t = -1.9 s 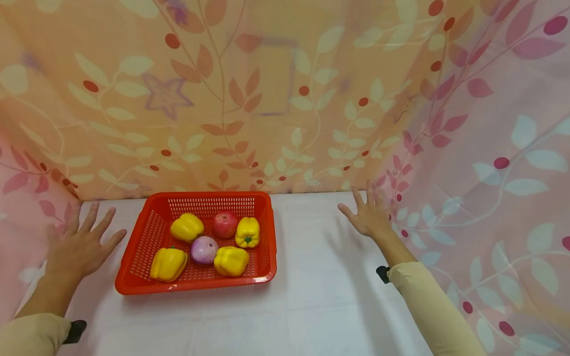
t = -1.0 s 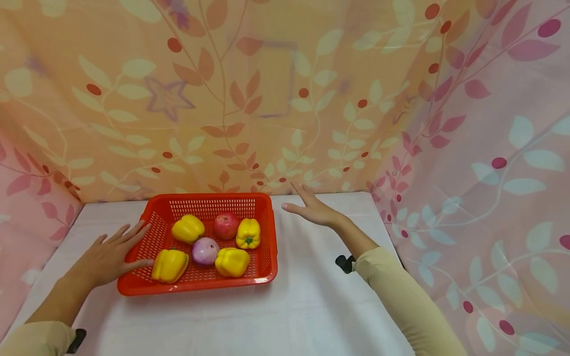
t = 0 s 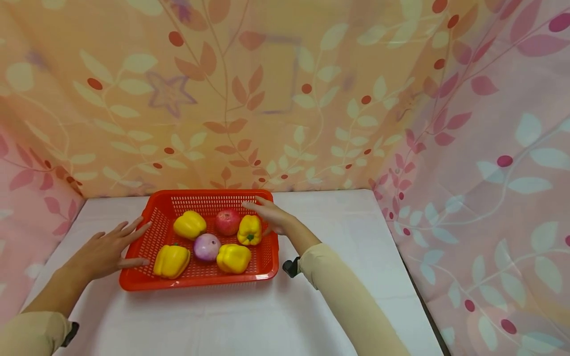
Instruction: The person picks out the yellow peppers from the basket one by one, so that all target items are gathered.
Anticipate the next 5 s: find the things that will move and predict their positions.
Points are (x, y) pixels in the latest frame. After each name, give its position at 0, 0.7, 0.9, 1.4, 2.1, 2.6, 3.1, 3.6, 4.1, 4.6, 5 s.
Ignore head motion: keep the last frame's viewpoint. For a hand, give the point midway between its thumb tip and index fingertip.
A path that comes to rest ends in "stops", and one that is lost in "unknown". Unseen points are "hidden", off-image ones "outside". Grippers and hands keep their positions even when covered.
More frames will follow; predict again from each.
yellow bell pepper: (249, 230) (249, 231) (249, 231) (247, 231) (251, 221) (264, 196) (312, 190) (336, 191) (345, 202) (345, 217) (345, 215)
right hand: (247, 200) (242, 216) (244, 217) (240, 220) (243, 210) (258, 188) (308, 183) (333, 185) (341, 196) (347, 208) (346, 207)

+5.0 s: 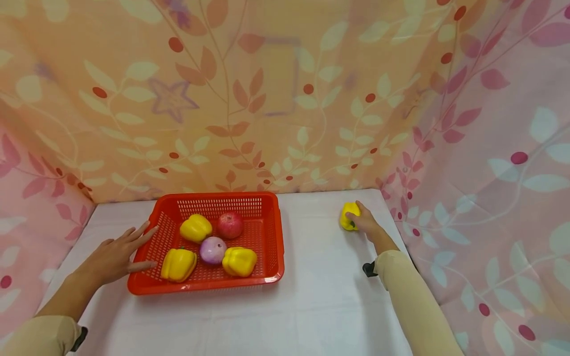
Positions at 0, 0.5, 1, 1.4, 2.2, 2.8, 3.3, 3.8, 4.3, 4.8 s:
right hand: (352, 208) (355, 209) (356, 205) (339, 194) (278, 211) (257, 224) (242, 234) (232, 248) (222, 256) (224, 260)

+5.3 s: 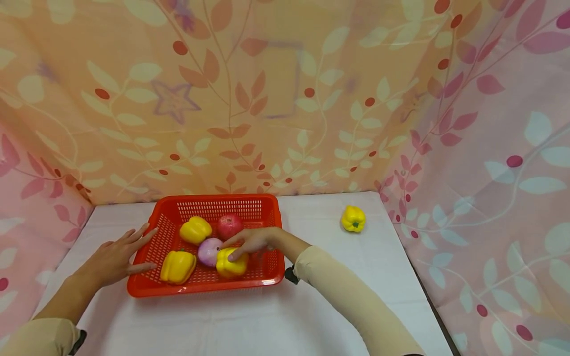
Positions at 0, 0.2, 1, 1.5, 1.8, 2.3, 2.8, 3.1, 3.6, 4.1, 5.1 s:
yellow bell pepper: (232, 262) (235, 257) (256, 226) (288, 204) (305, 206) (320, 211) (324, 216) stops
right hand: (222, 257) (226, 252) (251, 220) (284, 200) (299, 206) (313, 215) (318, 218) (319, 218) (316, 210) (286, 200) (208, 228)

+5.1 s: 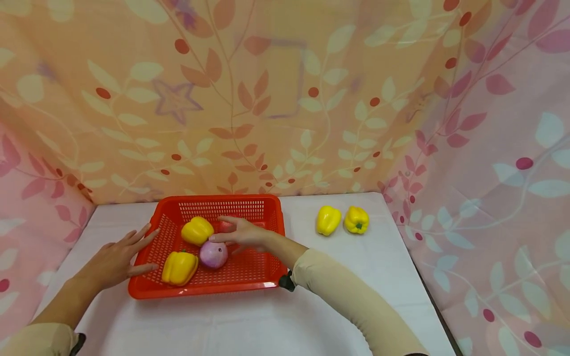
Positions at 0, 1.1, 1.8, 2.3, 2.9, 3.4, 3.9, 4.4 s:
yellow bell pepper: (180, 268) (180, 268) (177, 270) (177, 271) (179, 257) (227, 251) (278, 245) (324, 230)
right hand: (210, 229) (174, 253) (167, 262) (169, 266) (173, 250) (219, 246) (275, 237) (325, 224)

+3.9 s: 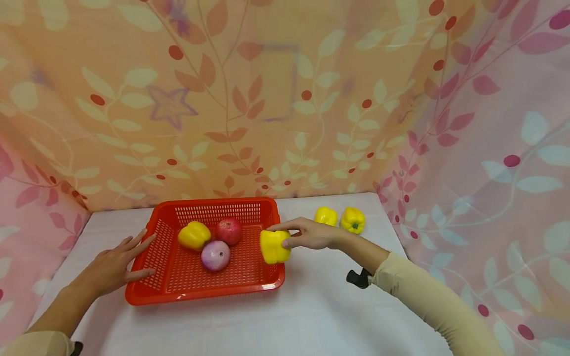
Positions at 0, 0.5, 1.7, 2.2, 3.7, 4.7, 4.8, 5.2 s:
yellow bell pepper: (275, 246) (320, 230) (357, 244) stops
right hand: (272, 239) (322, 225) (359, 238) (359, 238) (344, 196) (252, 200) (245, 203) (223, 212)

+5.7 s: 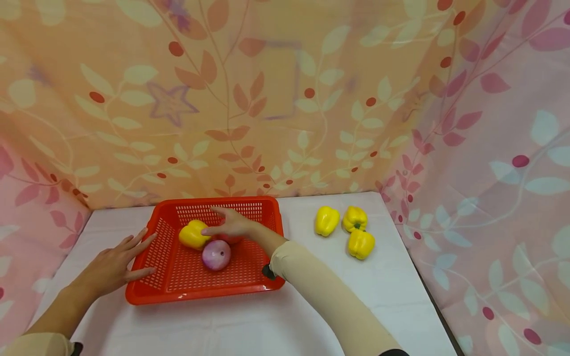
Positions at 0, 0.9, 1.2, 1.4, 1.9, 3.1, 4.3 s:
yellow bell pepper: (194, 234) (193, 233) (193, 234) (193, 234) (191, 234) (210, 219) (302, 241)
right hand: (203, 220) (186, 229) (186, 230) (185, 230) (187, 232) (206, 216) (302, 240)

